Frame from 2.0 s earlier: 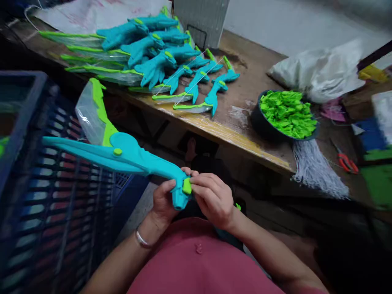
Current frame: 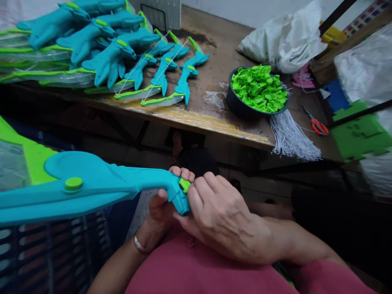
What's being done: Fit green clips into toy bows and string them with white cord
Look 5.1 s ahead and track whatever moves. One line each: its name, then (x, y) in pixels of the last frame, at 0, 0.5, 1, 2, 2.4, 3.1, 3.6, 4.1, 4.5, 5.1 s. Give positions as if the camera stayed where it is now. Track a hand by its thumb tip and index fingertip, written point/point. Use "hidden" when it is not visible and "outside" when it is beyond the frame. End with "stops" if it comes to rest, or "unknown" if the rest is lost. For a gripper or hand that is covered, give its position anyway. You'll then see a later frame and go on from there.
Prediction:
teal and green toy bow: (173, 186) (170, 191) (174, 195) (173, 192) (174, 192) (176, 193) (179, 194) (180, 189) (178, 189) (186, 181)
green plastic clip: (184, 185) (182, 193) (187, 196) (184, 194) (186, 194) (186, 194) (188, 197) (189, 192) (189, 190) (193, 183)
left hand: (159, 189)/(174, 176) (159, 196)/(173, 181) (163, 200)/(179, 188) (163, 198)/(176, 183) (165, 198)/(178, 184) (166, 198)/(177, 186) (170, 200)/(182, 187) (169, 194)/(179, 180) (171, 192)/(180, 179) (177, 180)/(189, 169)
right hand: (174, 212)/(186, 186) (171, 243)/(179, 188) (183, 210)/(188, 199) (185, 209)/(188, 206) (189, 208)/(189, 205) (190, 207)/(185, 194) (192, 212)/(188, 198) (178, 230)/(191, 188) (174, 214)/(196, 196) (184, 219)/(200, 192)

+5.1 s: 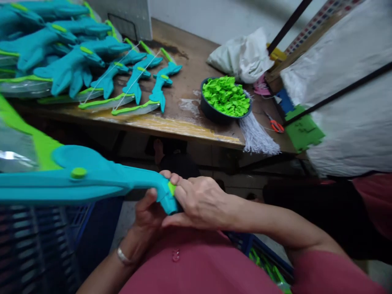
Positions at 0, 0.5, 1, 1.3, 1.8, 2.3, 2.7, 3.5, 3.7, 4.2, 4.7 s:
teal and green toy bow: (163, 188) (97, 135) (155, 170) (155, 179) (171, 188) (168, 210) (169, 211) (170, 211) (170, 211) (170, 211) (175, 207)
green plastic clip: (171, 189) (87, 144) (156, 171) (157, 180) (170, 187) (167, 212) (168, 214) (172, 216) stops
white cord: hidden hidden (246, 138) (246, 137) (202, 170) (229, 148) (226, 149) (226, 157) (226, 158) (224, 157) (218, 166)
left hand: (152, 188)/(167, 176) (88, 119)/(106, 125) (161, 178)/(151, 157) (159, 189)/(157, 175) (170, 197)/(176, 188) (167, 218)/(167, 211) (170, 217)/(168, 211) (172, 216)/(168, 212) stops
right hand: (162, 228)/(179, 197) (244, 140)/(248, 145) (246, 142)/(248, 145) (246, 141)/(246, 144) (172, 205)/(174, 208) (215, 152)/(213, 156) (225, 151)/(218, 150) (230, 147)/(225, 148) (229, 147)/(224, 149) (227, 147)/(223, 148) (216, 146)/(217, 142)

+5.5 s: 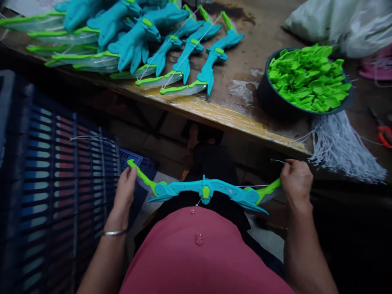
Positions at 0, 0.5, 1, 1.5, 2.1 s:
teal and green toy bow: (206, 189) (214, 182) (152, 208) (182, 224) (187, 222)
green plastic clip: (206, 193) (214, 187) hidden hidden hidden
white cord: (254, 185) (283, 144) (201, 216) (181, 229) (186, 228)
left hand: (136, 165)/(133, 167) (96, 154)/(123, 163) (48, 212)/(130, 204) (48, 234)/(128, 218) (44, 232)/(129, 217)
right hand: (285, 163)/(281, 163) (266, 148)/(259, 152) (137, 172)/(134, 184) (121, 197)/(114, 206) (127, 199)/(118, 208)

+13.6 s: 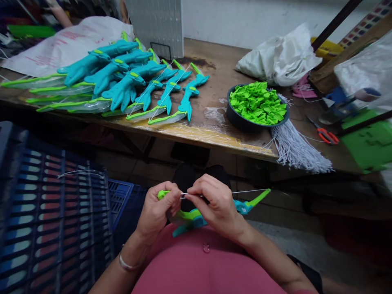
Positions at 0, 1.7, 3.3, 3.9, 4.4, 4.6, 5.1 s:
teal and green toy bow: (218, 212) (105, 62) stops
teal and green toy bow: hidden hidden hidden hidden (180, 154) (206, 158) (196, 151)

